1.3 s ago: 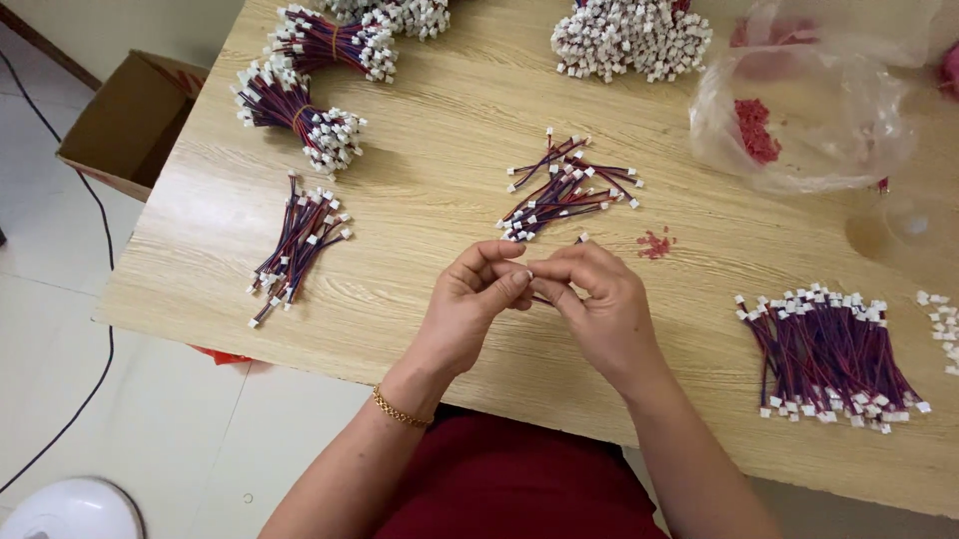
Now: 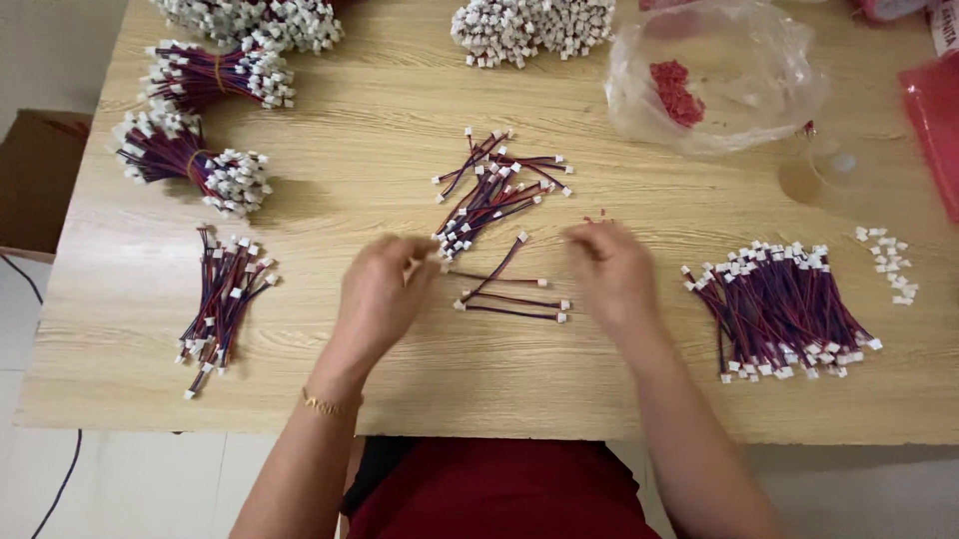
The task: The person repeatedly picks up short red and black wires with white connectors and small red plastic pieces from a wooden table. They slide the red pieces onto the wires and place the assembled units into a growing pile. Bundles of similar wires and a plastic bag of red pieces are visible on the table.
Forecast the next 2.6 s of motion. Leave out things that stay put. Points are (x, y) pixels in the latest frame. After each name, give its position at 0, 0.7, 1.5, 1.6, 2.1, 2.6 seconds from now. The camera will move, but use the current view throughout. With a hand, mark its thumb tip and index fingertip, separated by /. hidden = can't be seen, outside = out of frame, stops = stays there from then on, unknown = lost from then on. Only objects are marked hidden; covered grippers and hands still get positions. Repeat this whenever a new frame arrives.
short red and black wire with white connectors: (493, 279) (472, 283) (472, 283) (472, 283) hidden hidden
short red and black wire with white connectors: hidden (455, 208) (456, 270) (456, 272) (454, 283) (462, 284)
left hand: (438, 268)/(440, 251) (457, 209)/(456, 201) (439, 269)/(443, 260) (441, 271)/(441, 259) (451, 279)/(440, 253) (458, 278)/(449, 251)
right hand: (573, 249)/(566, 237) (582, 231)/(589, 229) (468, 285)/(469, 272) (468, 292)/(469, 279) (455, 290)/(452, 282) (464, 287)/(465, 275)

